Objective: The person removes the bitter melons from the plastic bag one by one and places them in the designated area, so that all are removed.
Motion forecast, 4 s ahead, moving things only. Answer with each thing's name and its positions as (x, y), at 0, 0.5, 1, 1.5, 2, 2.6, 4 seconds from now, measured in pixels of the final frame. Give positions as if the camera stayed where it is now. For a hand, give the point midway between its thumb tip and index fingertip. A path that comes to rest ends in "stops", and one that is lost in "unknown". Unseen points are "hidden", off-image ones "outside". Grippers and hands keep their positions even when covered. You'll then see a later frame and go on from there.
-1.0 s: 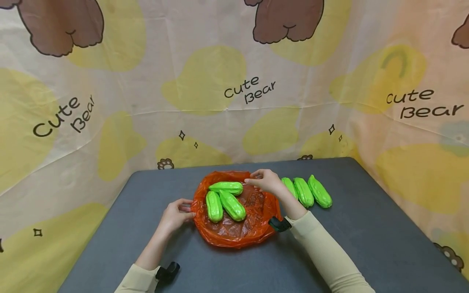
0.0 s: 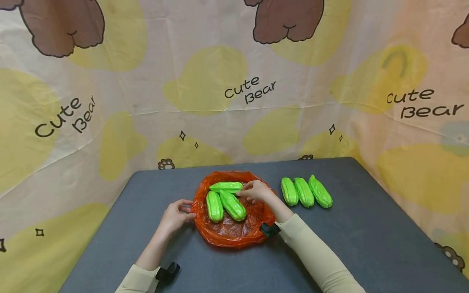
green bitter melon: (233, 206) (233, 206) (232, 207) (232, 208) (233, 208) (234, 207) (242, 200)
right hand: (237, 192) (234, 199) (232, 203) (232, 207) (232, 210) (233, 207) (241, 199)

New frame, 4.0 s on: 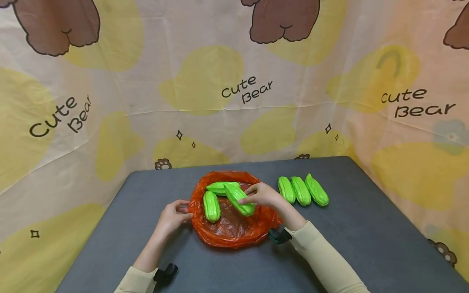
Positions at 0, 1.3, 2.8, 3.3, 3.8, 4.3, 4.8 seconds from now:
green bitter melon: (240, 199) (262, 197) (289, 200) (293, 208) (297, 215) (298, 219) (299, 222)
right hand: (238, 199) (262, 197) (290, 202) (294, 208) (298, 214) (300, 220) (300, 224)

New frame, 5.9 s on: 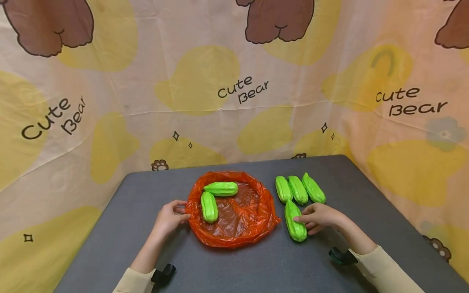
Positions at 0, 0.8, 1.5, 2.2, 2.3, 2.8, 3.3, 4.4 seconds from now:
right hand: (295, 220) (299, 207) (287, 195) (268, 187) (266, 187) (257, 186) (246, 187) (229, 190)

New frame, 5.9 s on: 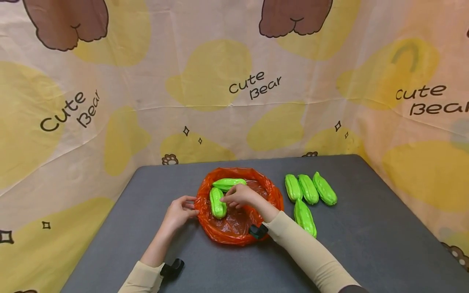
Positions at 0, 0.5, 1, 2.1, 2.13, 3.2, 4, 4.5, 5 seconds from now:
green bitter melon: (218, 203) (218, 203) (218, 203) (219, 204) (219, 204) (222, 200) (228, 198) (234, 196) (242, 194)
right hand: (220, 200) (217, 201) (217, 202) (220, 206) (220, 206) (221, 203) (228, 199) (234, 196) (241, 195)

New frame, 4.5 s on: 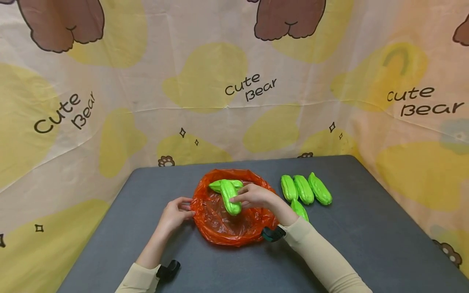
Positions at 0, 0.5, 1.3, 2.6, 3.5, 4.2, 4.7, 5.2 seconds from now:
green bitter melon: (230, 197) (238, 195) (253, 191) (275, 190) (291, 187) (302, 191) (309, 197) (318, 204)
right hand: (231, 197) (238, 196) (256, 191) (277, 189) (294, 186) (305, 192) (313, 198) (321, 205)

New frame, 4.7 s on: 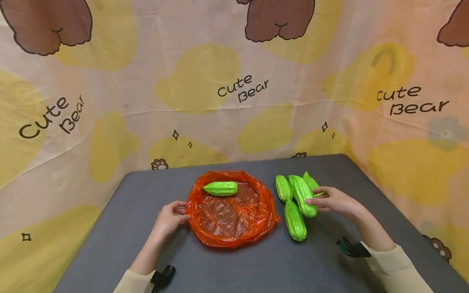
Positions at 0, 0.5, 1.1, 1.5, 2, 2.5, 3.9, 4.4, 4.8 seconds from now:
green bitter melon: (303, 196) (312, 203) (315, 213) (317, 218) (317, 220) (316, 221) (312, 223) stops
right hand: (307, 197) (315, 204) (318, 214) (320, 219) (320, 221) stops

